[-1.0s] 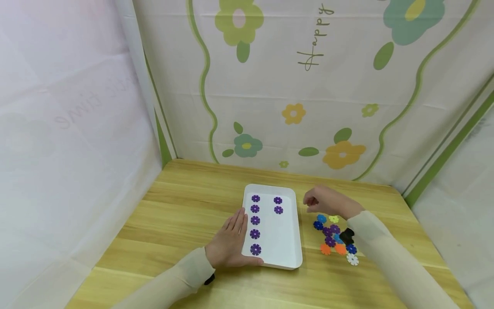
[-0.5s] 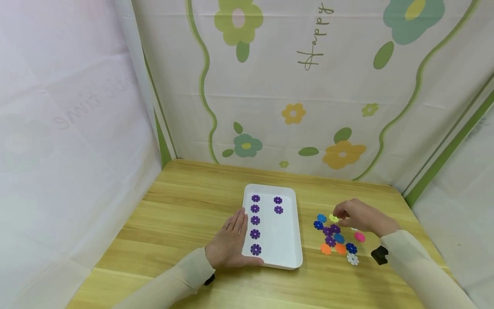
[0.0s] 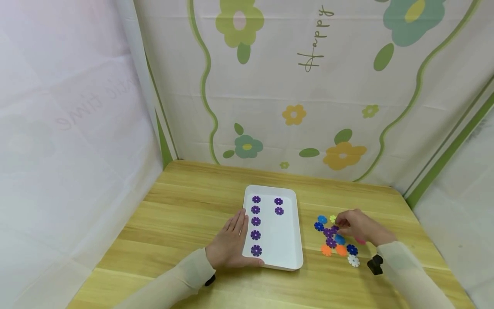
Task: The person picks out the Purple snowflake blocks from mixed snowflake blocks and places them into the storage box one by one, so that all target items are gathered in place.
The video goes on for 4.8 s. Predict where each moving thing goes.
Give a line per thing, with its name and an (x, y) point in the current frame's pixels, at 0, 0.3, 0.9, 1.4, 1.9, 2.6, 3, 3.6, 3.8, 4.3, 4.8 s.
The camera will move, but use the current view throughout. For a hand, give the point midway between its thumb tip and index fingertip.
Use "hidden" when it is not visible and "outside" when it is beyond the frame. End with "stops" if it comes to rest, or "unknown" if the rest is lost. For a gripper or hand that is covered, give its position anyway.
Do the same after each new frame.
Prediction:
purple snowflake block: (335, 230) (335, 230) (334, 226) (316, 216) (289, 215) (280, 222) stops
right hand: (338, 234) (334, 233) (336, 225) (319, 214) (291, 214) (279, 220) (291, 216) (324, 230) (330, 234) (327, 238) (330, 235)

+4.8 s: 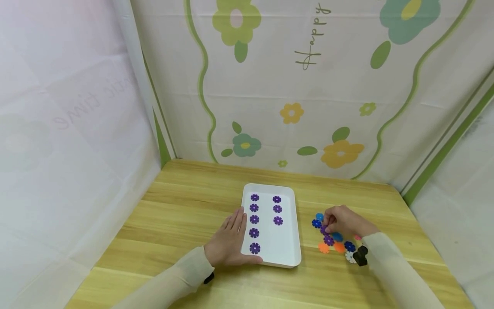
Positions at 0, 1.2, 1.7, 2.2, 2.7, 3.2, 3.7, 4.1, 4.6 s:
purple snowflake block: (325, 230) (293, 225) (280, 232) stops
right hand: (328, 232) (295, 223) (281, 231) (279, 231) (294, 225) (325, 236) (329, 245) stops

